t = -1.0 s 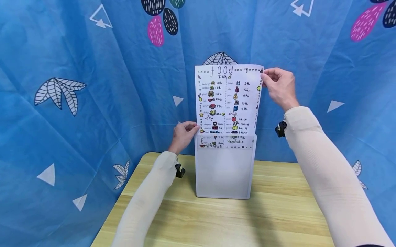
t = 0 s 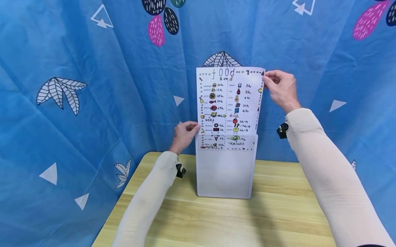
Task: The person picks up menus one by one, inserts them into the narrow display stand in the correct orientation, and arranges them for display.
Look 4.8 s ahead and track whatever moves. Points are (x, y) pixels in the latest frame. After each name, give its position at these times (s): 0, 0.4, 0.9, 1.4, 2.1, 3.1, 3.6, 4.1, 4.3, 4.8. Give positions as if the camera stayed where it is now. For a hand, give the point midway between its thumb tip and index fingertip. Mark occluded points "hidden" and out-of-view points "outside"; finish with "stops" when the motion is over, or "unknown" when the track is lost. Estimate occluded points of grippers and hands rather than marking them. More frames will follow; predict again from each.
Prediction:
hand-drawn paper food menu: (228, 111) (228, 112) (227, 113) (227, 115) (227, 115) (227, 116) (227, 117) (228, 118) stops
left hand: (198, 125) (198, 125) (198, 125) (197, 125) (195, 102) (192, 82) (192, 79) (195, 82) (194, 82) (193, 84)

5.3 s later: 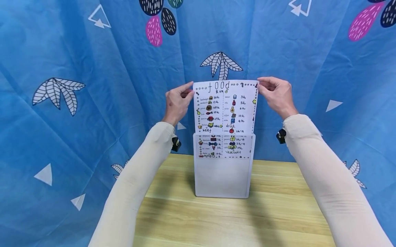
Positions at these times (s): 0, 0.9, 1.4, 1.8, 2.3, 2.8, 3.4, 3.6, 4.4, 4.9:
hand-drawn paper food menu: (225, 122) (224, 123) (224, 124) (224, 126) (225, 127) (224, 128) (224, 130) (224, 130) stops
left hand: (191, 86) (191, 87) (191, 89) (192, 90) (192, 91) (192, 91) (191, 92) (191, 92) (191, 95) (191, 97)
right hand: (256, 82) (255, 83) (254, 85) (255, 86) (255, 87) (255, 87) (254, 88) (253, 89) (252, 91) (253, 93)

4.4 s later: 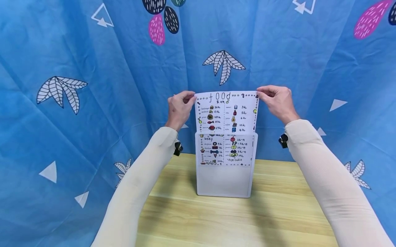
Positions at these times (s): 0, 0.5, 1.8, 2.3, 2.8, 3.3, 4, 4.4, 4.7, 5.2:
hand-drawn paper food menu: (226, 131) (226, 133) (226, 135) (226, 136) (226, 137) (226, 139) (226, 141) (226, 142) stops
left hand: (193, 94) (193, 96) (194, 99) (195, 99) (195, 101) (195, 102) (195, 103) (195, 104) stops
right hand: (255, 90) (255, 92) (256, 95) (257, 97) (256, 100) (256, 102) (255, 103) (255, 105) stops

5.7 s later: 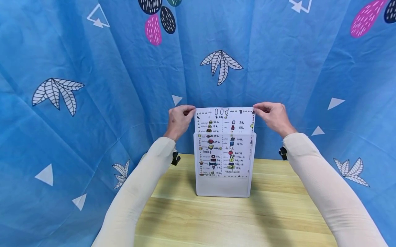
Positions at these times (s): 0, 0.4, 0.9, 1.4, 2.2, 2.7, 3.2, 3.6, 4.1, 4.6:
hand-drawn paper food menu: (225, 145) (224, 146) (224, 147) (224, 148) (225, 150) (225, 152) (225, 154) (226, 155) stops
left hand: (193, 108) (193, 110) (193, 111) (193, 113) (194, 116) (195, 118) (195, 120) (196, 121) (195, 124) (196, 125)
right hand: (252, 108) (252, 108) (253, 110) (252, 112) (252, 115) (253, 118) (253, 120) (253, 122) (253, 124) (252, 125)

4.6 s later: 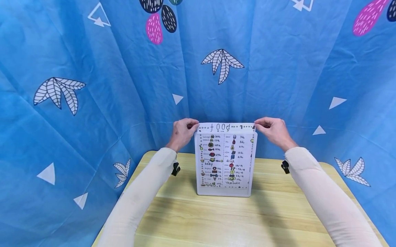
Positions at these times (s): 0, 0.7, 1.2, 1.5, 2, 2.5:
hand-drawn paper food menu: (226, 157) (226, 160) (225, 162) stops
left hand: (196, 124) (197, 127) (197, 130) (198, 131) stops
right hand: (253, 124) (253, 128) (253, 130) (252, 132) stops

